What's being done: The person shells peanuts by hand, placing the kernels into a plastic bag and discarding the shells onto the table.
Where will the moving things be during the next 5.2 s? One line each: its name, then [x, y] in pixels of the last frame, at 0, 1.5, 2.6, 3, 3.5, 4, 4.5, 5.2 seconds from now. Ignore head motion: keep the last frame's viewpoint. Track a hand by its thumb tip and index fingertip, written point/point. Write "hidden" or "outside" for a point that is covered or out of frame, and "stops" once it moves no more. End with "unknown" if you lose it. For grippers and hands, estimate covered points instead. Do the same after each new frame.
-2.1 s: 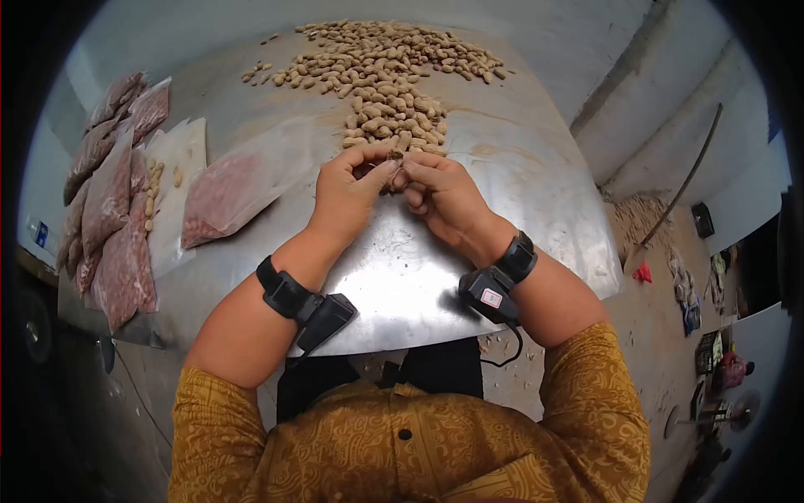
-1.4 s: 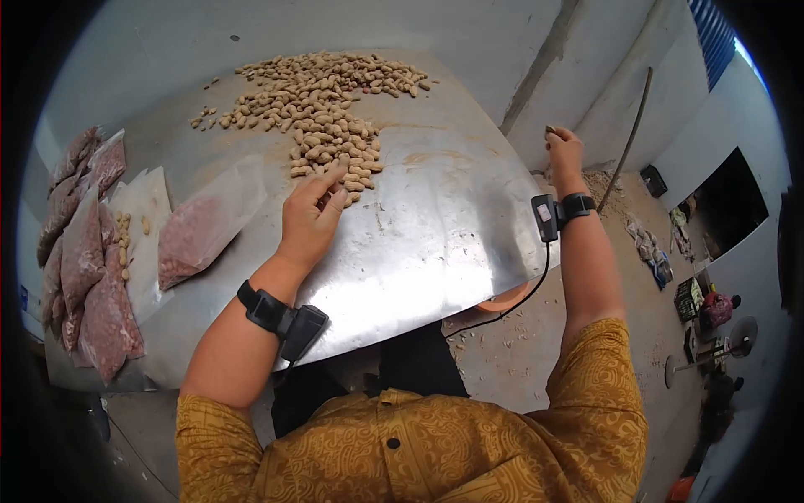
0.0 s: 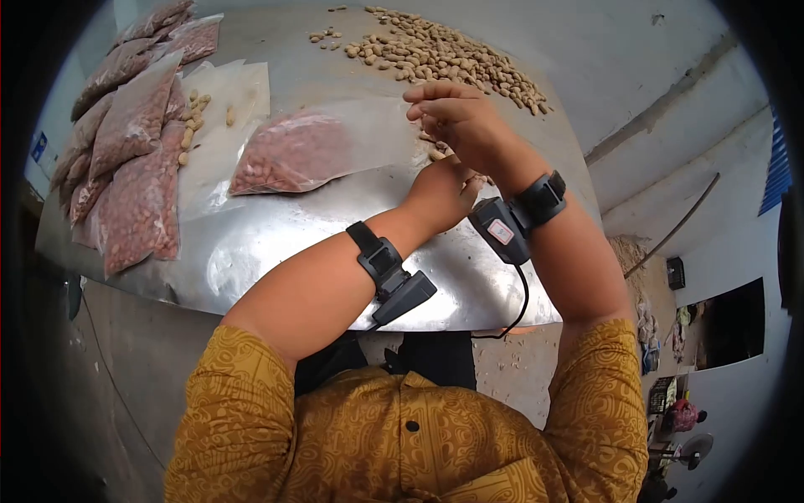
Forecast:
peanut pod: hidden [472, 145] [485, 173] [484, 172] [492, 166] [498, 159] [505, 159] [489, 163]
left hand: [479, 180]/[476, 176] [466, 149]/[467, 144] [512, 176]/[494, 151] [508, 171]/[497, 160] [493, 169]/[492, 178] [486, 164]/[489, 158] [485, 174]/[494, 157] [481, 164]/[478, 147]
right hand: [423, 104]/[412, 101] [484, 155]/[480, 148] [479, 179]/[471, 172] [478, 179]/[468, 174] [486, 182]/[480, 160] [494, 168]/[489, 155] [501, 164]/[495, 150] [495, 166]/[488, 160]

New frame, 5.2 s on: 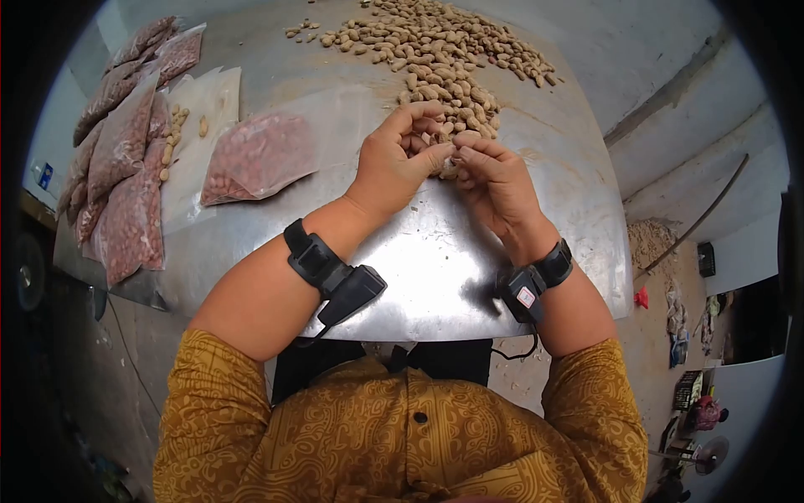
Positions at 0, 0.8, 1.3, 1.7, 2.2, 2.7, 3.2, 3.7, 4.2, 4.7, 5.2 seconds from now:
peanut pod: [450, 146] [368, 151] stops
peanut pod: hidden [454, 163] [450, 148] [449, 143] [449, 142] [452, 141] [455, 139] [474, 162] [462, 142] stops
left hand: [445, 148]/[442, 128] [455, 179]/[454, 153] [449, 156]/[451, 145] [447, 148]/[444, 149] [450, 144]/[448, 147] [451, 143]/[450, 148] [453, 145]/[454, 148] [459, 166]/[468, 149] [450, 153]/[456, 134] stops
right hand: [466, 149]/[458, 142] [461, 174]/[463, 163] [459, 158]/[452, 156] [455, 157]/[452, 154] [457, 156]/[454, 155] [461, 151]/[451, 156] [469, 143]/[464, 160] [488, 135]/[464, 133] [478, 137]/[455, 136] [478, 150]/[463, 128] [455, 155]/[450, 162]

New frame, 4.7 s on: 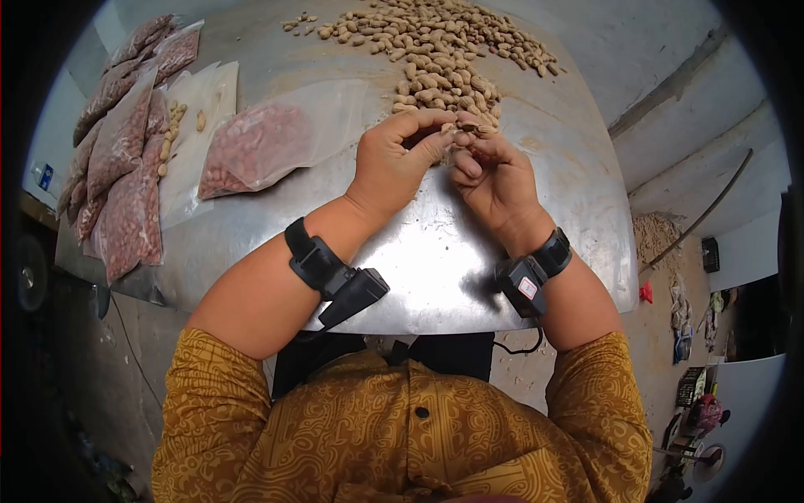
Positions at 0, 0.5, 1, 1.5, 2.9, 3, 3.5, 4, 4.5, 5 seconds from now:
peanut pod: [462, 130] [460, 130] [555, 150] hidden [559, 146] stops
peanut pod: hidden hidden hidden [465, 70] [461, 135] [462, 137] [452, 144] [453, 140] [434, 143] [453, 134]
left hand: [450, 140]/[454, 122] [454, 136]/[455, 118] [409, 103]/[432, 107] [401, 115]/[425, 131] [449, 137]/[456, 128] [453, 142]/[458, 135] [453, 141]/[457, 149] [439, 126]/[451, 131] [424, 131]/[433, 138] [447, 135]/[454, 154]
right hand: [479, 138]/[463, 116] [455, 142]/[449, 150] [571, 143]/[568, 133] [462, 69]/[458, 69] [461, 144]/[458, 136] [459, 148]/[456, 138] [453, 156]/[445, 131] [461, 147]/[458, 123] [448, 153]/[441, 129] [461, 147]/[454, 122]

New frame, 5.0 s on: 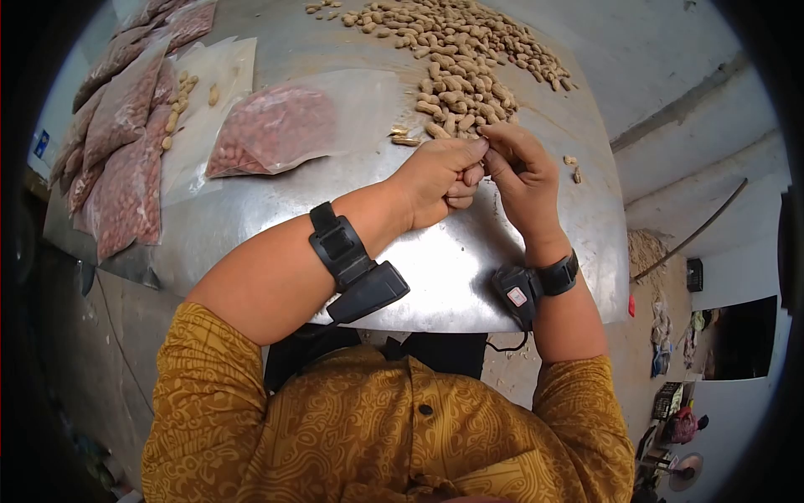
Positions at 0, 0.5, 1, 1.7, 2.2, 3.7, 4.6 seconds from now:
peanut pod: hidden hidden [502, 131] [488, 148] stops
left hand: [479, 139]/[484, 159] [444, 113]/[461, 132] [468, 133]/[472, 128] [496, 153]/[492, 156] [492, 145]/[490, 160] [483, 136]/[485, 148] [472, 132]/[487, 131]
right hand: [490, 153]/[488, 128] [556, 149]/[550, 133] [512, 137]/[501, 126] [488, 153]/[475, 136] [489, 158]/[475, 137] [504, 154]/[513, 150] [502, 151]/[493, 132]

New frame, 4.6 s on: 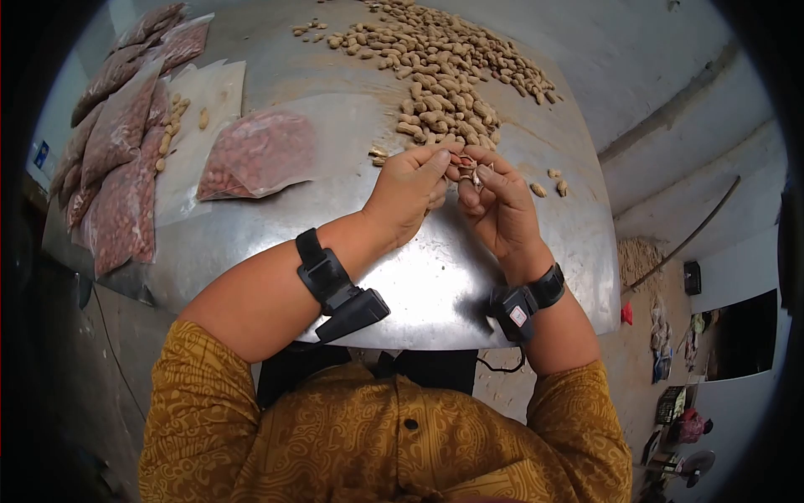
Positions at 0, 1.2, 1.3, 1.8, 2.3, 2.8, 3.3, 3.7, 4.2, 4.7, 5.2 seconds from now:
peanut pod: [378, 155] [378, 155] [378, 155] hidden hidden hidden hidden hidden hidden [538, 146] hidden
peanut pod: [466, 169] [428, 165] [438, 154] [448, 153] [466, 147] hidden hidden hidden hidden hidden hidden
left hand: [447, 152]/[463, 150] [426, 144]/[428, 166] [423, 143]/[426, 163] [433, 150]/[435, 158] [422, 140]/[436, 156] [385, 117]/[410, 139] [488, 276]/[475, 293] [476, 298]/[463, 308] [481, 288]/[471, 297] [442, 143]/[452, 170] [409, 125]/[436, 144]
right hand: [477, 169]/[468, 151] [438, 178]/[426, 158] [445, 169]/[433, 146] [449, 161]/[446, 144] [480, 149]/[475, 141] [489, 206]/[486, 198] [439, 158]/[434, 145] [389, 144]/[388, 133] [392, 136]/[391, 129] [549, 153]/[550, 151] [494, 187]/[497, 172]

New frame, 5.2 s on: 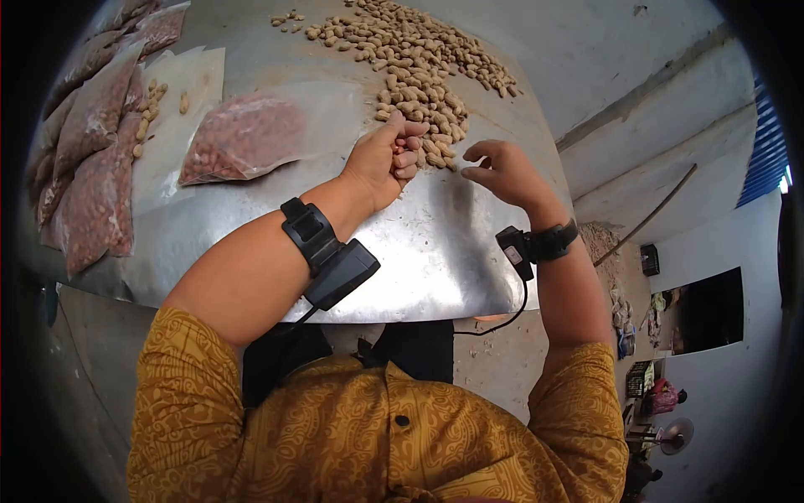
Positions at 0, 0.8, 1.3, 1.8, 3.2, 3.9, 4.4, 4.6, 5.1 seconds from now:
peanut pod: [451, 163] [439, 135] [439, 148] [440, 156] [448, 145] [428, 156] [484, 127] [528, 140] hidden
left hand: [396, 111]/[421, 128] [437, 137]/[440, 135] [453, 153]/[450, 154] [450, 163]/[448, 167] [435, 131]/[443, 141] [419, 141]/[421, 151] [420, 135]/[428, 143] [407, 117]/[418, 132] [396, 112]/[408, 123]
right hand: [470, 168]/[472, 155] [442, 148]/[449, 144] [445, 166]/[445, 137] [445, 164]/[435, 145] [455, 153]/[457, 130] [435, 160]/[434, 140] [478, 134]/[480, 121] [522, 142]/[524, 126] [498, 137]/[496, 124]

